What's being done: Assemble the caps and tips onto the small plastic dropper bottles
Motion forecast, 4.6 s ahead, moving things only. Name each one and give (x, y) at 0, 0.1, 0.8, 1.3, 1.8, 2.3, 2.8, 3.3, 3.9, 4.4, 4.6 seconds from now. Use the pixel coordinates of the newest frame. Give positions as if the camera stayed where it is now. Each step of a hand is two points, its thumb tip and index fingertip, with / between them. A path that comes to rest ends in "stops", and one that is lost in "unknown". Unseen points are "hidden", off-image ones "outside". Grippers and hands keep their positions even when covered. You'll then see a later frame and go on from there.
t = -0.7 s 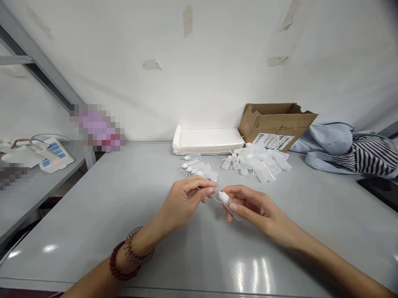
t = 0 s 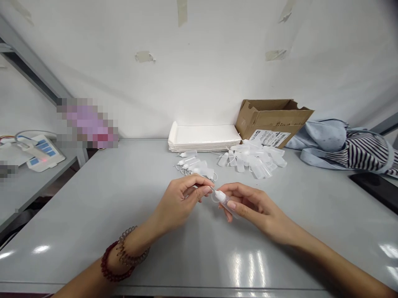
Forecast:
small translucent dropper bottle: (226, 203) (227, 203) (228, 201) (229, 200) (230, 199) (226, 201) (228, 195) (226, 199) (224, 203) (202, 189) (202, 189)
left hand: (210, 187)/(215, 190) (209, 187)/(215, 190) (211, 187)/(215, 190) (211, 188)/(215, 191) (210, 191)/(217, 194) (210, 196)/(218, 201) (212, 189)/(216, 194) (211, 193)/(214, 201) (209, 198)/(212, 208) (189, 184)/(190, 192) (186, 182)/(187, 189)
right hand: (228, 202)/(216, 195) (229, 203)/(217, 195) (230, 200)/(219, 195) (231, 201)/(219, 195) (231, 197)/(218, 194) (226, 200)/(215, 200) (230, 194)/(217, 192) (227, 199)/(215, 197) (224, 202)/(212, 201) (245, 174)/(240, 174) (256, 161)/(257, 161)

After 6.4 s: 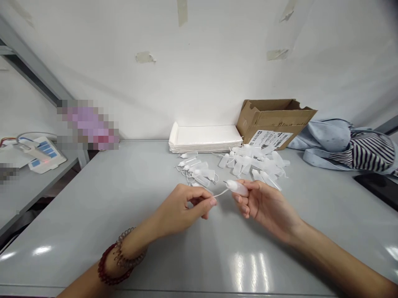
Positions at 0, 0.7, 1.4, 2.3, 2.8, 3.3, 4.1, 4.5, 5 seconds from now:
small translucent dropper bottle: (237, 188) (231, 207) (236, 195) (226, 201) (228, 201) (228, 202) (231, 205) (233, 206) (234, 207)
left hand: (215, 200)/(213, 214) (209, 190)/(214, 199) (209, 189)/(210, 193) (213, 192)/(219, 193) (212, 193)/(217, 194) (214, 196)/(217, 196) (215, 199)/(218, 195) (216, 199)/(219, 195) (216, 202)/(221, 202)

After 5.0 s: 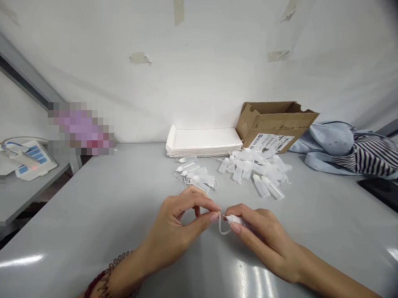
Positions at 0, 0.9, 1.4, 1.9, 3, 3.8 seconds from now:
small translucent dropper bottle: (236, 220) (234, 221) (238, 209) (234, 212) (240, 208) (239, 212)
left hand: (216, 215)/(222, 215) (214, 218)/(227, 212) (216, 208)/(222, 199) (219, 216)/(231, 207) (219, 221)/(233, 196) (220, 229)/(233, 206)
right hand: (231, 225)/(226, 228) (231, 227)/(232, 241) (233, 212)/(230, 223) (230, 215)/(226, 226) (236, 212)/(229, 221) (235, 216)/(228, 225)

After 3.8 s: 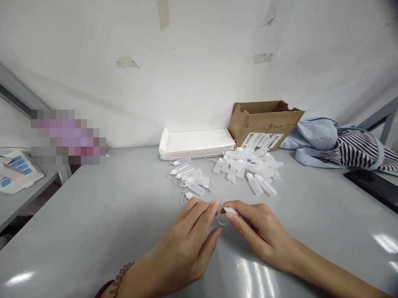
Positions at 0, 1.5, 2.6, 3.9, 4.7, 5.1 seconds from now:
small translucent dropper bottle: (231, 212) (187, 168) (183, 169) stops
small translucent dropper bottle: (266, 185) (264, 183) (233, 214) (232, 205) (226, 217) (225, 218)
left hand: (214, 230)/(226, 206) (172, 174)/(174, 176) (212, 209)/(215, 192) (204, 200)/(210, 197) (211, 208)/(215, 213) (210, 207)/(213, 214)
right hand: (229, 215)/(223, 225) (266, 185)/(276, 192) (235, 214)/(236, 232) (227, 204)/(217, 205) (222, 215)/(218, 227) (221, 215)/(219, 228)

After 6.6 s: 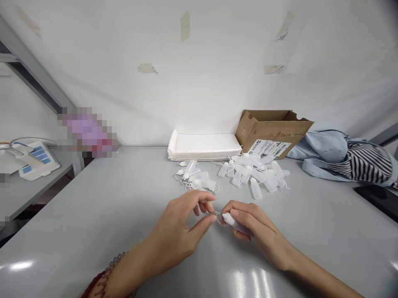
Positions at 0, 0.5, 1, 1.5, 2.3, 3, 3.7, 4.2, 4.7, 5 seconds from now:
small translucent dropper bottle: (233, 221) (233, 223) (232, 219) (230, 223) (197, 177) hidden hidden hidden hidden hidden
small translucent dropper bottle: (256, 189) (256, 189) (256, 189) (256, 189) (257, 189) (247, 223) (237, 219) (238, 227) stops
left hand: (213, 215)/(217, 206) (216, 213)/(217, 221) (210, 214)/(216, 207) (217, 216)/(218, 222) (189, 181)/(187, 188) (223, 217)/(226, 201) (219, 212)/(223, 214) (219, 216)/(223, 219) stops
right hand: (228, 208)/(228, 229) (229, 209)/(229, 226) (232, 208)/(231, 218) (227, 211)/(227, 219) (258, 196)/(268, 203) (244, 223)/(247, 234) (237, 228)/(237, 238) (238, 236)/(237, 245) stops

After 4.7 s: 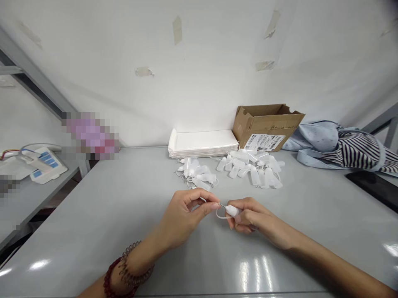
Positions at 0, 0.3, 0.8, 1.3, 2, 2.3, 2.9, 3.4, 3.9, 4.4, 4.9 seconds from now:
small translucent dropper bottle: (235, 213) (235, 213) (234, 215) (235, 215) (237, 211) (236, 216) (208, 199) (195, 207) hidden hidden hidden
small translucent dropper bottle: hidden hidden hidden hidden hidden hidden hidden hidden (254, 162) (235, 194) (237, 188)
left hand: (219, 204)/(221, 207) (219, 204)/(222, 208) (218, 207)/(221, 211) (219, 208)/(223, 214) (221, 201)/(225, 211) (224, 208)/(225, 218) (195, 189)/(194, 199) (185, 188)/(178, 200) (211, 214)/(210, 226) (211, 196)/(205, 165) (210, 192)/(213, 191)
right hand: (236, 220)/(234, 228) (237, 221)/(235, 229) (237, 222)/(237, 230) (234, 222)/(238, 231) (238, 219)/(239, 227) (239, 225)/(241, 231) (243, 174)/(243, 172) (241, 169)/(235, 165) (250, 165)/(246, 159) (239, 186)/(234, 196) (241, 178)/(242, 197)

